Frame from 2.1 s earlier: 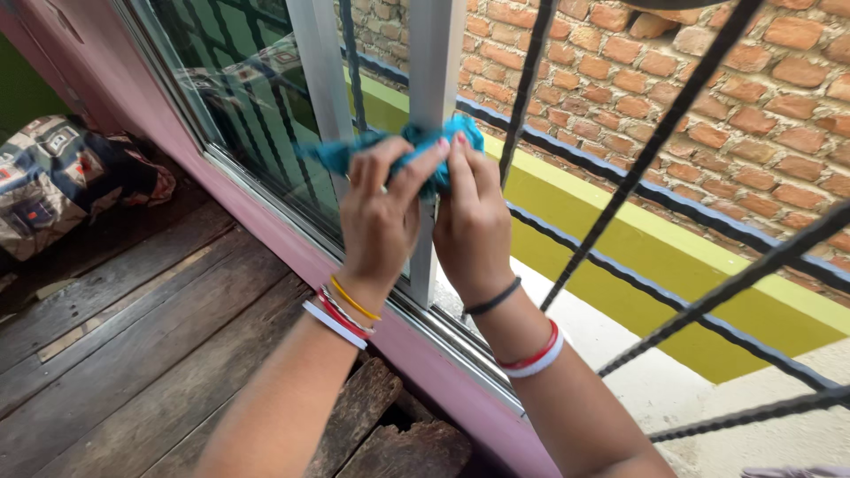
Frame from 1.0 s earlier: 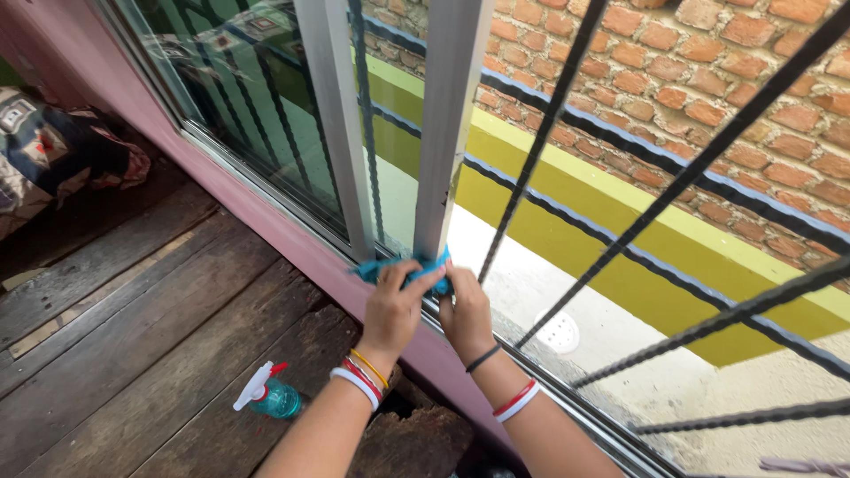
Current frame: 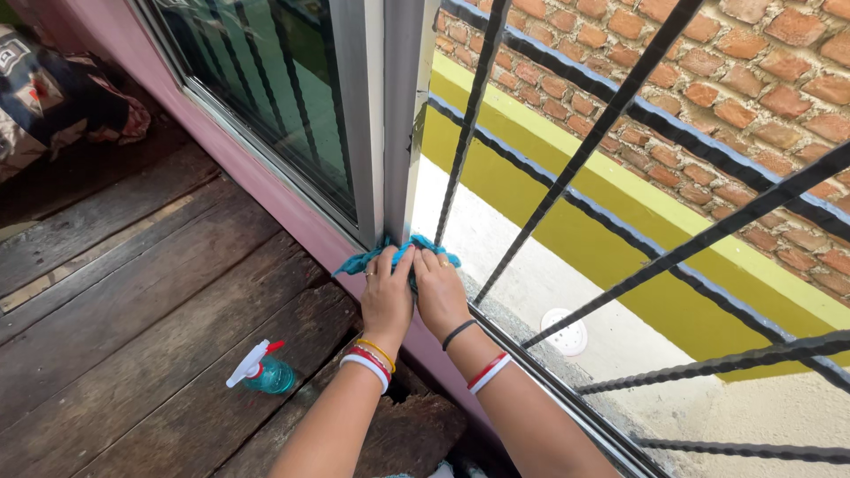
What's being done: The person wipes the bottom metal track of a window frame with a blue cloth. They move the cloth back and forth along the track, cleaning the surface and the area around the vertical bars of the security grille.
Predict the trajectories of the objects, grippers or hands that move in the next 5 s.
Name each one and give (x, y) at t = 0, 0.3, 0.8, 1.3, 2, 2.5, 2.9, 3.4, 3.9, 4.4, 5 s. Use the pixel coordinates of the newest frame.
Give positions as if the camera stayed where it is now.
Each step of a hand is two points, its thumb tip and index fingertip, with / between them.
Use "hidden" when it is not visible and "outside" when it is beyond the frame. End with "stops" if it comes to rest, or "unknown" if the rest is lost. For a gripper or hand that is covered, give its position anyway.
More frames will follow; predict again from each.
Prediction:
blue cloth: (405, 256) (405, 250) (404, 254) (453, 268) (461, 283) (416, 240) (445, 265) (472, 264) (458, 263) (464, 274) (445, 276)
sliding window pane with silver frame: (402, 119) (395, 156) stops
left hand: (407, 272)/(412, 249) (407, 275)/(417, 257) (406, 270)/(414, 255) (429, 280)/(441, 271) (441, 293)/(463, 280) (401, 256)/(411, 240) (430, 286)/(444, 274) (461, 265)/(473, 261) (439, 277)/(450, 249) (442, 285)/(462, 279) (422, 284)/(443, 280)
right hand: (423, 278)/(412, 249) (427, 280)/(415, 258) (429, 280)/(418, 268) (446, 292)/(440, 280) (465, 308)/(466, 290) (428, 256)/(418, 243) (465, 297)/(450, 286) (509, 302)/(494, 276) (503, 306)/(490, 288) (481, 310)/(476, 275) (453, 304)/(453, 273)

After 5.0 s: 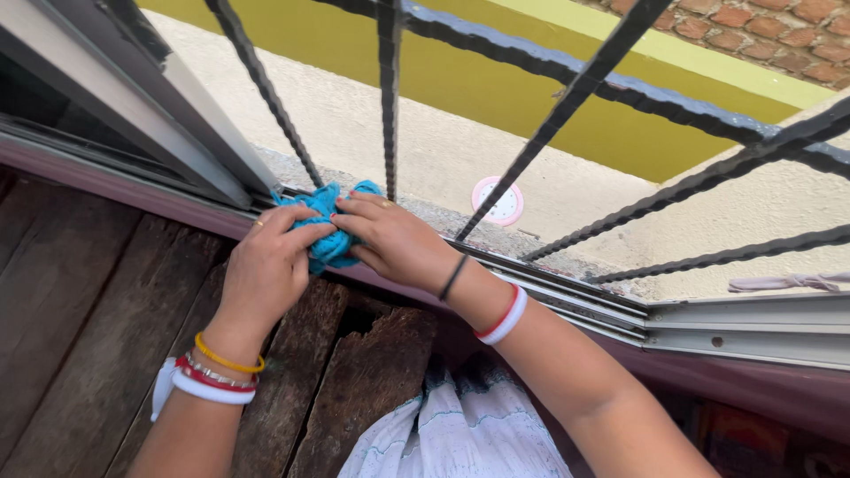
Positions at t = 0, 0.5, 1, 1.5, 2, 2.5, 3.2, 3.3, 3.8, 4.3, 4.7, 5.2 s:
blue cloth: (327, 223) (343, 219) (355, 228) (419, 247) (373, 230) (382, 239) (479, 259) (470, 252) (499, 257) (498, 245) (503, 251) (505, 252)
left hand: (304, 245)/(327, 228) (329, 259)/(348, 237) (322, 250)/(340, 230) (409, 279)/(421, 260) (339, 263)/(355, 239) (372, 276)/(383, 248) (439, 262)/(465, 234) (436, 264)/(458, 237) (512, 288)/(522, 272) (478, 274)/(501, 256) (494, 287)/(513, 284) (501, 296)/(515, 288)
right hand: (353, 251)/(333, 216) (369, 248)/(365, 242) (365, 251)/(358, 240) (449, 269)/(438, 262) (384, 264)/(372, 249) (401, 278)/(399, 261) (513, 256)/(495, 233) (514, 254)/(494, 234) (536, 278)/(523, 260) (507, 264)/(514, 252) (558, 282)/(544, 273) (553, 308)/(537, 289)

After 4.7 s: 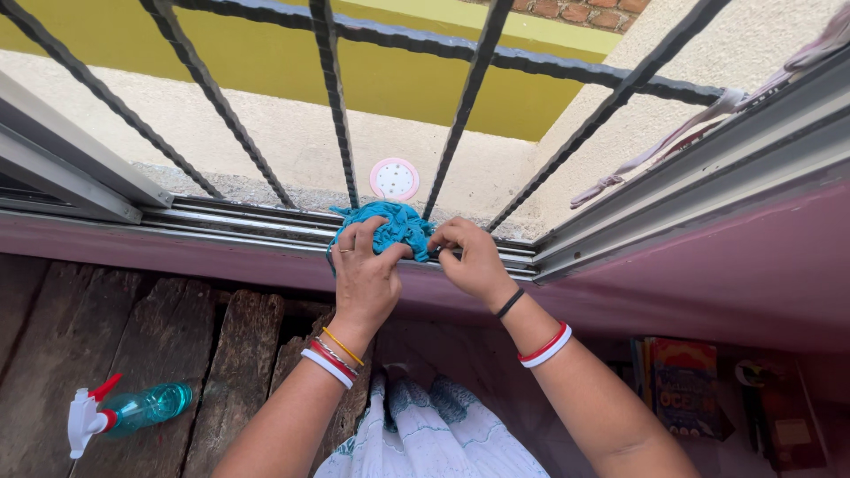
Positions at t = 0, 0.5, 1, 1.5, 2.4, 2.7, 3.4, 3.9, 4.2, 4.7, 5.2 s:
blue cloth: (392, 228) (395, 230) (393, 229) (351, 230) (440, 239) (464, 240) (455, 229) (521, 229) (499, 231) (442, 226) (426, 235)
left hand: (390, 263)/(406, 256) (399, 270)/(410, 260) (392, 264)/(404, 246) (329, 262)/(345, 234) (434, 268)/(449, 239) (473, 281)/(491, 247) (453, 266)/(471, 239) (526, 266)/(533, 245) (484, 262)/(495, 239) (429, 265)/(440, 241) (402, 261)/(420, 232)
right hand: (448, 249)/(434, 243) (449, 273)/(432, 259) (430, 264)/(430, 247) (367, 253)/(355, 228) (484, 259)/(472, 238) (494, 276)/(496, 254) (471, 257)/(473, 245) (517, 266)/(521, 250) (495, 262)/(493, 245) (447, 269)/(439, 246) (432, 260)/(419, 241)

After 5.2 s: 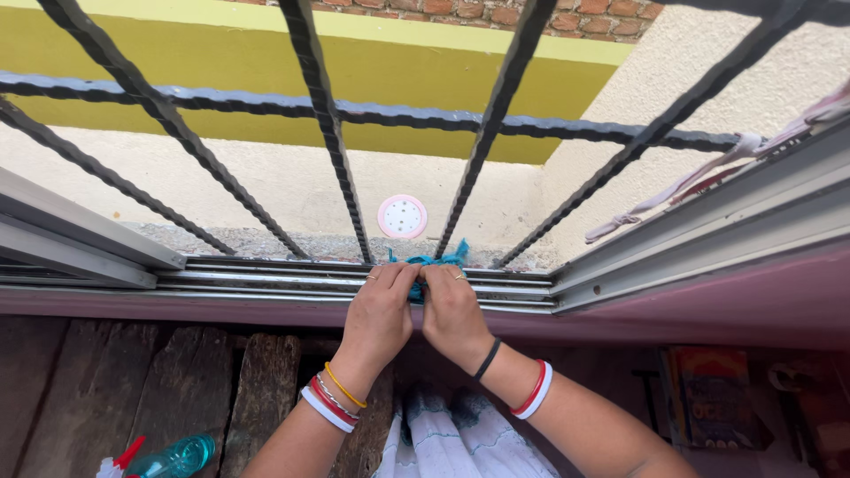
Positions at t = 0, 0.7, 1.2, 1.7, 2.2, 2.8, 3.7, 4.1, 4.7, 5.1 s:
blue cloth: (425, 267) (319, 264) (219, 273) (178, 281) (225, 284) (227, 280) (224, 274) (212, 276) (161, 287) (172, 286)
left hand: (402, 295)/(418, 265) (323, 282)/(340, 270) (219, 287)/(232, 269) (190, 302)/(209, 281) (255, 315)/(267, 297) (257, 296)/(267, 274) (250, 310)/(259, 291) (237, 292)/(223, 261) (171, 305)/(171, 282) (219, 304)/(211, 302)
right hand: (433, 291)/(418, 274) (419, 285)/(406, 278) (378, 314)/(366, 297) (355, 301)/(339, 297) (320, 311)/(301, 296) (301, 297)/(284, 281) (291, 312)/(272, 295) (276, 305)/(255, 263) (307, 287)/(297, 288) (287, 299)/(284, 290)

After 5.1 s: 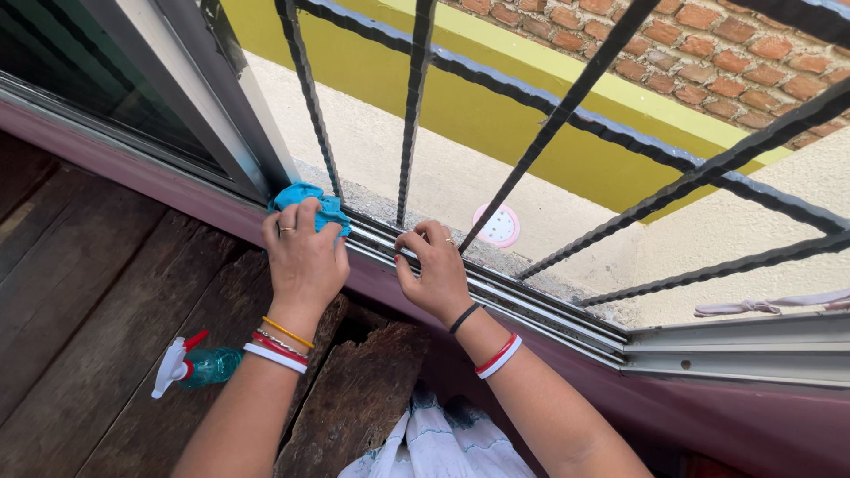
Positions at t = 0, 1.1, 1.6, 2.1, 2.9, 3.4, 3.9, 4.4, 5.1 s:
blue cloth: (309, 211) (307, 224) (333, 237) (376, 249) (375, 251) (376, 248) (377, 246) (377, 246) (375, 231)
left hand: (340, 242)/(333, 238) (357, 258)/(362, 254) (383, 271)/(394, 261) (422, 288)/(432, 273) (421, 283)/(431, 273) (421, 284)/(430, 273) (420, 282)/(430, 272) (421, 263)/(427, 252) (420, 222)/(420, 217)
right hand: (399, 260)/(400, 252) (411, 249)/(395, 241) (426, 258)/(408, 247) (473, 307)/(463, 288) (452, 296)/(439, 279) (449, 297)/(438, 279) (450, 295)/(438, 279) (443, 286)/(438, 258) (451, 250)/(448, 229)

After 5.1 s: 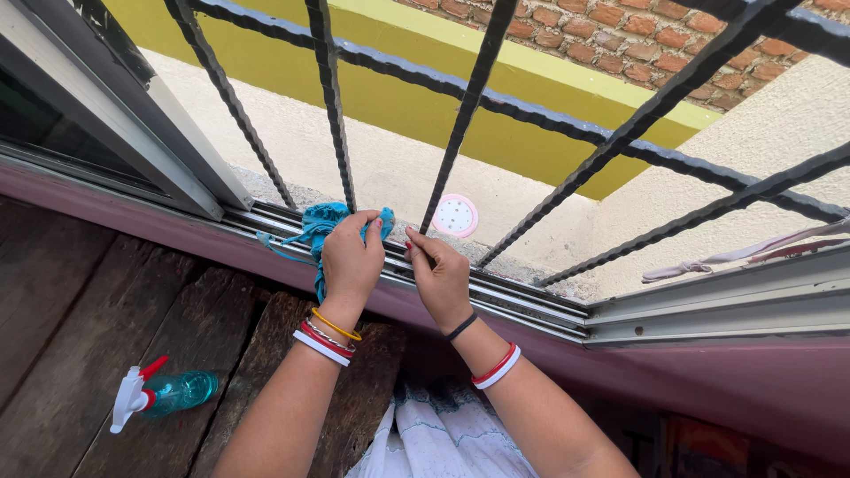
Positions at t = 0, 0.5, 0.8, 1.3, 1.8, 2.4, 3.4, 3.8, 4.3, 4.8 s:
left hand: (376, 220)/(377, 215) (373, 217)/(372, 210) (373, 219)/(371, 207) (387, 251)/(382, 241) (378, 281)/(380, 262) (382, 286)/(388, 272) (384, 285)/(395, 271) (384, 283)/(394, 271) (374, 243)/(386, 234) (379, 218)/(378, 207)
right hand: (409, 244)/(404, 224) (403, 257)/(394, 214) (403, 260)/(396, 218) (426, 266)/(438, 270) (423, 297)/(418, 280) (425, 293)/(412, 278) (414, 287)/(405, 277) (414, 285)/(404, 278) (408, 266)/(400, 238) (413, 264)/(401, 228)

